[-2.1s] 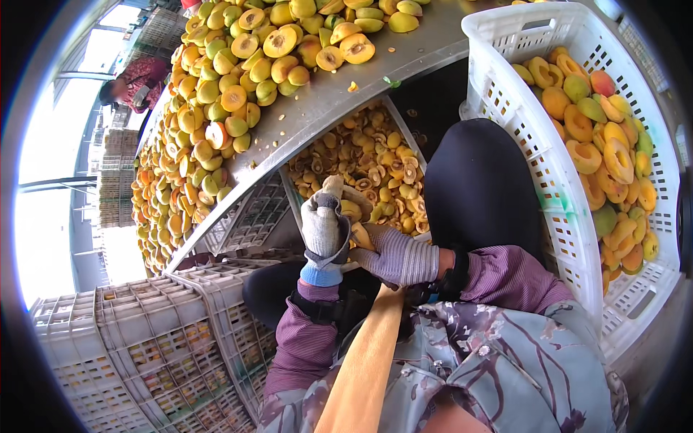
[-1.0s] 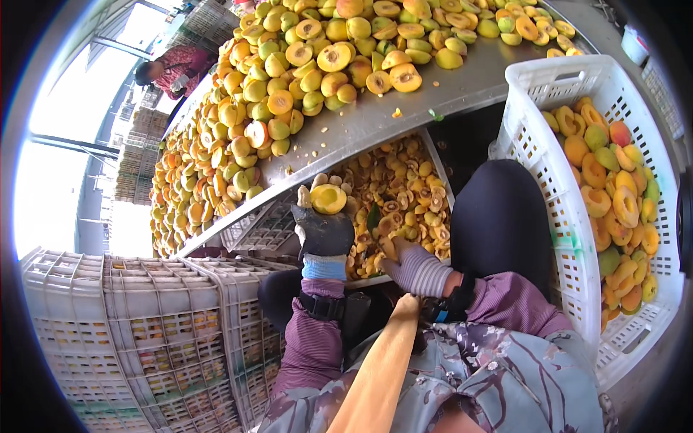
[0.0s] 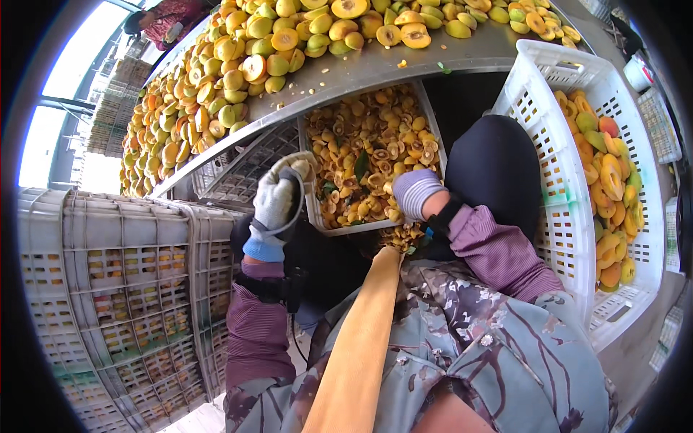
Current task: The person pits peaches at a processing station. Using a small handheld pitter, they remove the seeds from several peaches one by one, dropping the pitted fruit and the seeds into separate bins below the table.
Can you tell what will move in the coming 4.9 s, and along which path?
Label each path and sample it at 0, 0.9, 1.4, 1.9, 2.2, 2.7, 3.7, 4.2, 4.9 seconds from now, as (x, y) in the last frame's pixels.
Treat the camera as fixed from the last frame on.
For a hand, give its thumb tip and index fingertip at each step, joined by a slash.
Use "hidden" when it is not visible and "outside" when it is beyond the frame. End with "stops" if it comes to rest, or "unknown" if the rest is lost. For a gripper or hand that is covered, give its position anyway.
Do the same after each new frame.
wooden-handled pitter: (391, 188) (383, 156) (352, 176) (342, 176) (332, 177) (316, 178) (335, 137) (368, 112) (358, 136)
left hand: (300, 164)/(313, 159) (348, 167)/(361, 157) (327, 160)/(342, 159) (537, 174)/(550, 176) (537, 189)/(544, 186) (321, 149)/(342, 148) (326, 152)/(334, 146) (326, 148)/(334, 138) (344, 181)/(353, 174)
right hand: (400, 201)/(400, 180) (385, 167)/(398, 152) (218, 339)/(218, 322) outside outside unknown

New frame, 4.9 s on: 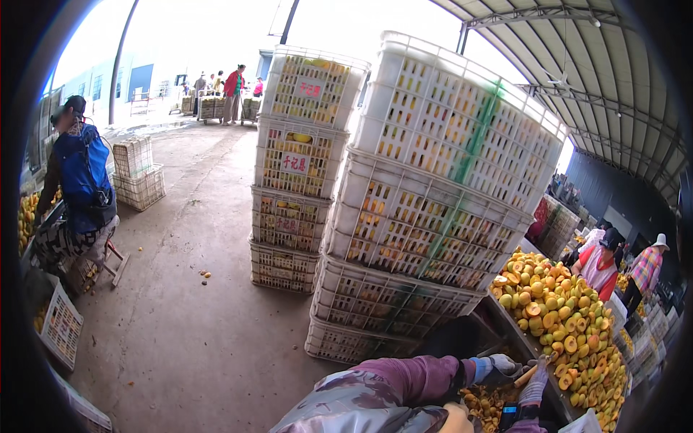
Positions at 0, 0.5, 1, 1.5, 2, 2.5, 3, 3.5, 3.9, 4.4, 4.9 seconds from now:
wooden-handled pitter: (527, 375) (527, 366) (525, 364) (522, 370) (517, 377) (511, 385) (508, 386) (509, 383) (520, 373) (563, 392) (553, 407)
left hand: (518, 374)/(515, 378) (516, 376)/(514, 380) (511, 374)/(511, 374) (506, 385)/(508, 386) (499, 393)/(500, 396) (498, 397)/(497, 401) (496, 397)/(494, 401) (494, 399)/(492, 403) (492, 393)/(497, 394) (516, 354)/(518, 357) (546, 299)/(548, 289)
right hand: (546, 354)/(534, 364) (543, 352)/(526, 361) (532, 351)/(524, 357) (524, 360)/(516, 365) (511, 372)/(509, 374) (508, 376)/(505, 380) (507, 377)/(503, 381) (509, 373)/(503, 379) (514, 370)/(512, 372) (557, 387)/(557, 386) (549, 402)/(546, 403)

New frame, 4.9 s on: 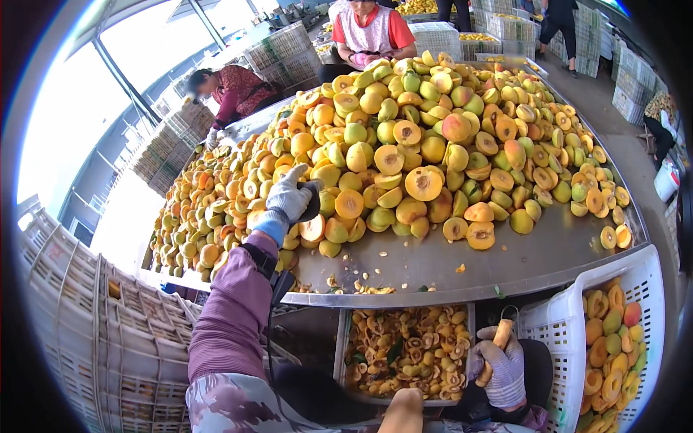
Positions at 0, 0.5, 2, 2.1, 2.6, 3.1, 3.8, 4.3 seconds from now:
wooden-handled pitter: (501, 337) (502, 335) (415, 369) (414, 369) (396, 376) (387, 385) (398, 405) hidden
orange peach half: hidden hidden (375, 356) (373, 358) (381, 370) (383, 378) (398, 387) (524, 337)
left hand: (313, 185)/(302, 166) (348, 198)/(345, 191) (350, 344)/(386, 339) (345, 343)/(382, 338) (348, 353)/(386, 347) (358, 358)/(389, 361) (368, 362)/(409, 380) (498, 361)/(491, 327)
right hand: (484, 344)/(484, 336) (483, 342)/(485, 335) (408, 380)/(419, 367) (409, 381)/(420, 369) (397, 390)/(409, 375) (389, 398)/(398, 384) (389, 425)/(393, 426) (394, 380)/(395, 381)

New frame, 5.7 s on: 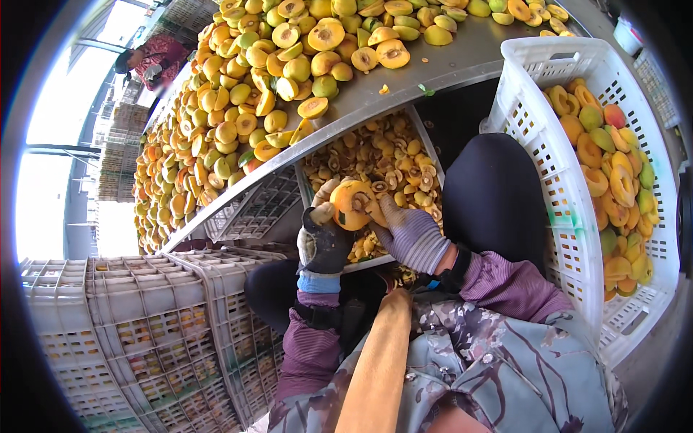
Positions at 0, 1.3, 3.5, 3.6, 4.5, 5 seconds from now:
wooden-handled pitter: (375, 211) (364, 231) (372, 237) (372, 241) (381, 221) (392, 214)
large orange peach half: (352, 205) (341, 217) (369, 206) (371, 210) (324, 167) hidden
left hand: (316, 198)/(337, 183) (329, 215)/(335, 181) (334, 187)/(366, 183) (337, 196)/(372, 190) (310, 166)/(311, 145) (341, 93)/(326, 73)
right hand: (375, 225)/(385, 208) (361, 245)/(363, 234) (363, 254)/(367, 256) (366, 261)/(372, 264) (364, 231)/(370, 242) (378, 221)/(386, 234)

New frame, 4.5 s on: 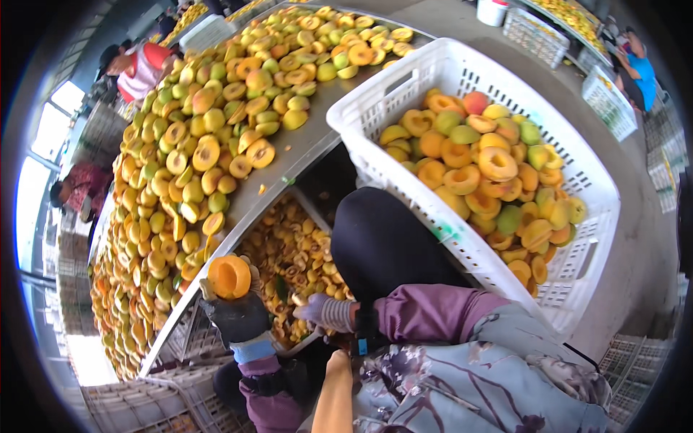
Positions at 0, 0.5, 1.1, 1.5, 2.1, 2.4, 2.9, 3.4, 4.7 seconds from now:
wooden-handled pitter: (300, 301) (307, 292) (298, 279) (289, 291) (291, 307) (288, 315) (292, 308) (296, 302) (288, 271)
orange peach half: (213, 223) (212, 230) (211, 238) (269, 286) (271, 296) (270, 296) (262, 225) hidden hidden
yellow-orange peach half: (211, 247) (211, 247) (211, 247) (211, 247) (211, 247) (211, 247) (211, 247) (211, 247) (276, 289)
left hand: (219, 279)/(216, 261) (227, 209)/(212, 194) (215, 243)/(207, 230) (258, 282)/(263, 267) (241, 287)/(271, 282) (245, 287)/(277, 280) (249, 257)/(245, 237) (177, 292)/(177, 283) (270, 285)/(266, 271)
right hand: (288, 314)/(299, 321) (297, 302)/(310, 310) (294, 294)/(296, 283) (295, 304)/(297, 283) (299, 320)/(301, 307) (288, 331)/(298, 333) (298, 307)/(298, 289) (301, 310)/(304, 295) (284, 287)/(289, 274)

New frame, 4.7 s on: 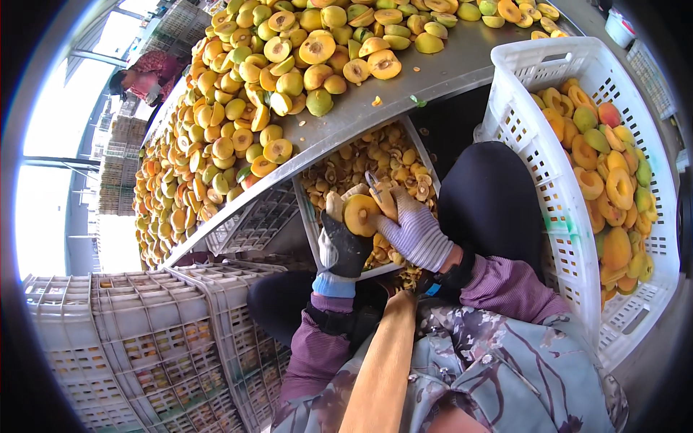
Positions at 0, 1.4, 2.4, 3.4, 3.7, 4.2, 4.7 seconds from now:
wooden-handled pitter: (383, 199) (367, 246) (368, 247) (365, 257) (368, 248) (375, 232) (382, 219)
yellow-orange peach half: (362, 214) (348, 217) (360, 224) (353, 227) (324, 208) (418, 113) (594, 172)
left hand: (361, 210)/(355, 191) (329, 199)/(347, 201) (352, 201)/(359, 210) (338, 197)/(367, 213) (286, 198)/(317, 187) (390, 125)/(396, 93) (271, 158)/(253, 156)
right hand: (374, 216)/(384, 203) (363, 265)/(362, 244) (367, 267)/(370, 247) (361, 279)/(363, 273) (366, 275)/(373, 278) (355, 243)/(361, 247) (374, 231)/(382, 245)

